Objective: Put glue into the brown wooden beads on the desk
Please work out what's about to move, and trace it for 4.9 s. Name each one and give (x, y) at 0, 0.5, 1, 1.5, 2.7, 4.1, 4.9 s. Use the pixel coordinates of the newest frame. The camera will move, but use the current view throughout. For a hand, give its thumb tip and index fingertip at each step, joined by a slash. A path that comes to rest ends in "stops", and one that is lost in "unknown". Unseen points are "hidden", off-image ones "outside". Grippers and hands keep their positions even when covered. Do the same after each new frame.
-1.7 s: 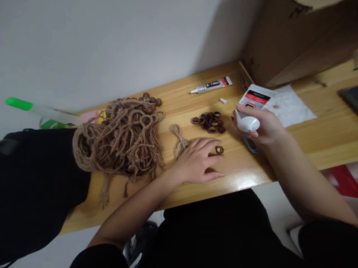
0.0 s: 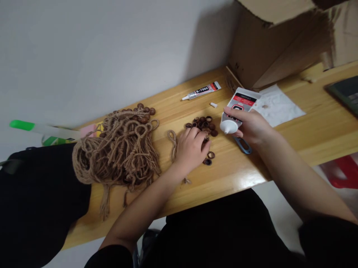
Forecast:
large glue tube: (237, 110) (229, 117) (223, 123) (222, 123) (223, 123) (220, 124) (219, 125)
right hand: (222, 107)/(232, 124) (223, 108)/(231, 126) (216, 114)/(229, 129) (218, 116)/(228, 130) (220, 115)/(229, 130) (218, 117)/(225, 130) (219, 119)/(224, 129)

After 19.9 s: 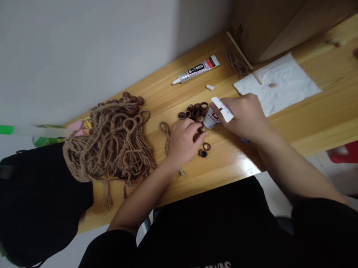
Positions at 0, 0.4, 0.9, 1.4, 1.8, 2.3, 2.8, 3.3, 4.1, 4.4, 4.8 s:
right hand: (214, 108)/(218, 115) (216, 112)/(219, 116) (218, 114)/(218, 115) (219, 117)/(219, 116) (218, 117)/(220, 117) (218, 116)/(218, 115) (218, 116)/(218, 116) (217, 109)/(220, 114) (217, 115)/(217, 115) stops

